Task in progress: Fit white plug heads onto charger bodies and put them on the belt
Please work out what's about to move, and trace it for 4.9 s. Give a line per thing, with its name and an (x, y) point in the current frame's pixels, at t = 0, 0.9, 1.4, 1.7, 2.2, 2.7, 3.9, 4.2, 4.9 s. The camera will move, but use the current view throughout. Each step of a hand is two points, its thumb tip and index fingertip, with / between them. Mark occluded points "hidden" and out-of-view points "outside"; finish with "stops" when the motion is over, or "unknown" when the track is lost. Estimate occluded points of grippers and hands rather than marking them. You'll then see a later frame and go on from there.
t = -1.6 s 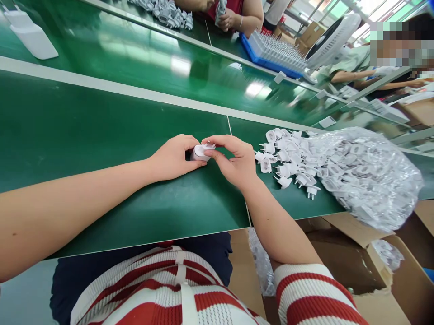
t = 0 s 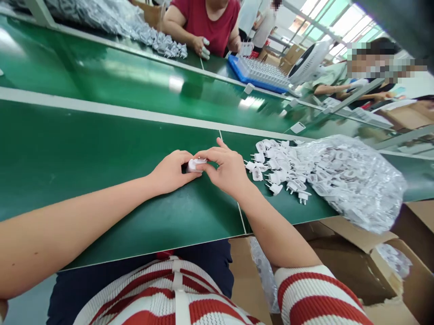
white charger body: (194, 168) (196, 167) (196, 167) (196, 165) (188, 150) (137, 92) (83, 82) (63, 79) (63, 79)
white two-pin plug head: (198, 162) (194, 160) (194, 158) (193, 157) (183, 140) (128, 84) (72, 70) (52, 65) (52, 65)
white charger body: (298, 127) (298, 127) (298, 127) (298, 127) (298, 127) (298, 127) (269, 109) (262, 112) (208, 167)
white two-pin plug head: hidden hidden hidden hidden hidden (251, 138) (235, 145) (243, 135) (216, 154)
left hand: (203, 174)/(197, 171) (199, 172)/(190, 171) (199, 172)/(190, 168) (199, 171)/(196, 164) (191, 150)/(186, 139) (150, 97)/(134, 89) (257, 119)/(254, 114) (233, 126)/(234, 116) (198, 175)/(201, 163)
right hand: (200, 163)/(193, 162) (195, 164)/(193, 158) (197, 164)/(192, 157) (197, 161)/(196, 150) (248, 155)/(254, 149) (254, 149)/(249, 144) (235, 148)/(236, 145) (249, 127)/(242, 135) (217, 154)/(214, 152)

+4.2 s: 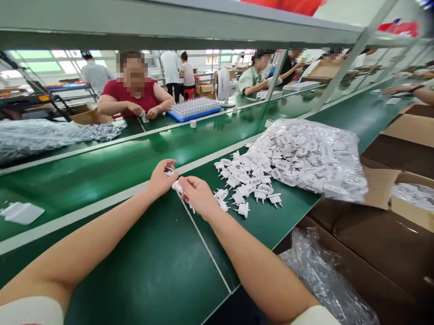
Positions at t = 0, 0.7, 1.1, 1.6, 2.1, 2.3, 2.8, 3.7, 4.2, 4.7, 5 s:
white charger body: (169, 172) (132, 259) (134, 257) (138, 254) (145, 248) (149, 244) (155, 239) (168, 228) (172, 226) stops
white two-pin plug head: (178, 187) (164, 214) (161, 226) stops
left hand: (178, 173)/(176, 164) (151, 253)/(154, 233) (154, 250)/(156, 239) (153, 250)/(156, 240) (153, 250)/(156, 242) (153, 250)/(155, 242) (153, 249)/(155, 245) (153, 250)/(155, 243) (153, 250)/(156, 241) (154, 251)/(155, 238) (150, 248)/(154, 236)
right hand: (179, 178)/(178, 187) (147, 231)/(153, 223) (149, 237)/(143, 238) (147, 238)/(140, 241) (146, 236)/(142, 237) (145, 236)/(139, 238) (142, 240)/(140, 241) (142, 239)/(139, 238) (140, 244)/(135, 247) (148, 235)/(145, 238) (146, 239)/(132, 226)

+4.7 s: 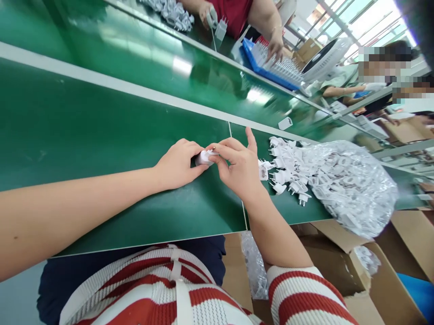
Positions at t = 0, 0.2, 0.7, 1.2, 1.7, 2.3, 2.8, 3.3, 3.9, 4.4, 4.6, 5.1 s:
white charger body: (202, 160) (196, 159) (170, 100) (133, 82) (84, 58) (84, 58) (84, 58) (84, 58) (84, 58) (84, 58) hidden hidden
white two-pin plug head: (209, 155) (207, 153) (180, 88) hidden hidden (75, 30) (75, 30) (75, 30) (75, 30) hidden hidden hidden
white charger body: (285, 124) (285, 124) (285, 124) (285, 124) (278, 111) (247, 120) (218, 161) (215, 160) (208, 161) (206, 162) (205, 162) (202, 162)
white two-pin plug head: hidden (257, 155) (238, 149) (238, 147) (228, 148) (253, 136) (245, 137) (233, 142) (216, 154) (213, 155) (212, 156) (210, 158)
left hand: (209, 167)/(209, 159) (213, 163)/(211, 157) (197, 102)/(189, 95) unknown
right hand: (216, 152)/(207, 153) (216, 153)/(210, 134) (235, 155)/(237, 150) (229, 153)/(227, 141) (210, 151)/(222, 144) (242, 125)/(233, 137) (234, 136)/(227, 134) (229, 141)/(228, 138) (214, 156)/(217, 149) (218, 155)/(214, 154) stops

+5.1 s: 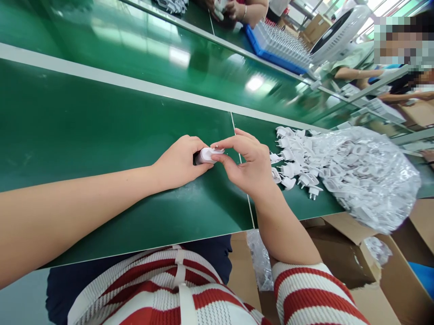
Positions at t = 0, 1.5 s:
white charger body: (202, 158) (247, 144)
white two-pin plug head: (211, 153) (218, 172)
left hand: (214, 165)/(210, 160) (208, 155)/(235, 147)
right hand: (218, 152)/(213, 151) (213, 167)/(215, 130)

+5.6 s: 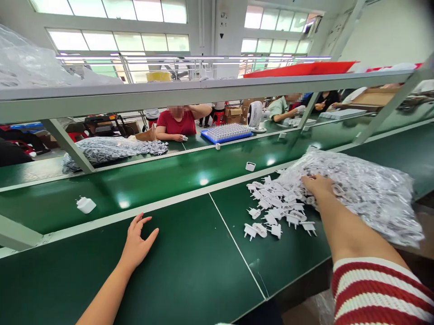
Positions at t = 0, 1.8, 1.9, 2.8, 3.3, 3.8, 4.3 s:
white charger body: (250, 166) (250, 166) (250, 166) (250, 166) (217, 179) (204, 231) (154, 278)
white two-pin plug head: hidden hidden hidden (246, 235) (246, 235) (244, 234) (241, 218)
right hand: (304, 173)/(309, 174) (292, 192)/(299, 189) (289, 194)/(294, 190) (276, 215)/(289, 205) (281, 218)/(287, 210) (254, 250)/(244, 237) (232, 221)/(232, 220)

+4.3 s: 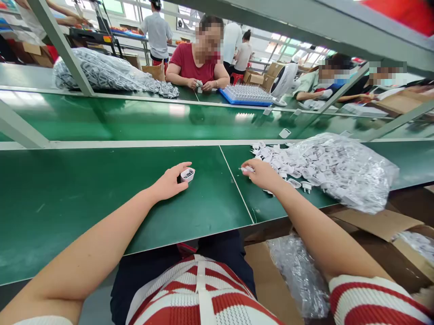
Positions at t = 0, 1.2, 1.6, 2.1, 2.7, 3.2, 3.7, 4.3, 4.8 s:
white charger body: (187, 175) (188, 174) (187, 175) (186, 175) (185, 175) (197, 159) (193, 143) (189, 122) (189, 122)
white two-pin plug head: (247, 170) (190, 167) (189, 170) (187, 171) (185, 170) (194, 155) (190, 138) (185, 117) (185, 117)
white charger body: (285, 133) (285, 133) (285, 133) (285, 133) (285, 133) (285, 133) (285, 133) (231, 130) (210, 156)
white two-pin plug head: hidden hidden hidden hidden hidden hidden (252, 151) (246, 146) (236, 149)
left hand: (188, 185)/(192, 167) (195, 181)/(191, 177) (195, 180)/(190, 178) (195, 180)/(190, 177) (194, 180)/(189, 177) (195, 168)/(189, 163) unknown
right hand: (240, 169)/(240, 169) (192, 172)/(191, 168) (191, 172)/(191, 169) (191, 172)/(191, 170) (190, 172)/(189, 171) (228, 157)/(233, 145) (247, 159)/(247, 155) (249, 134)/(247, 142) (234, 153)/(233, 143)

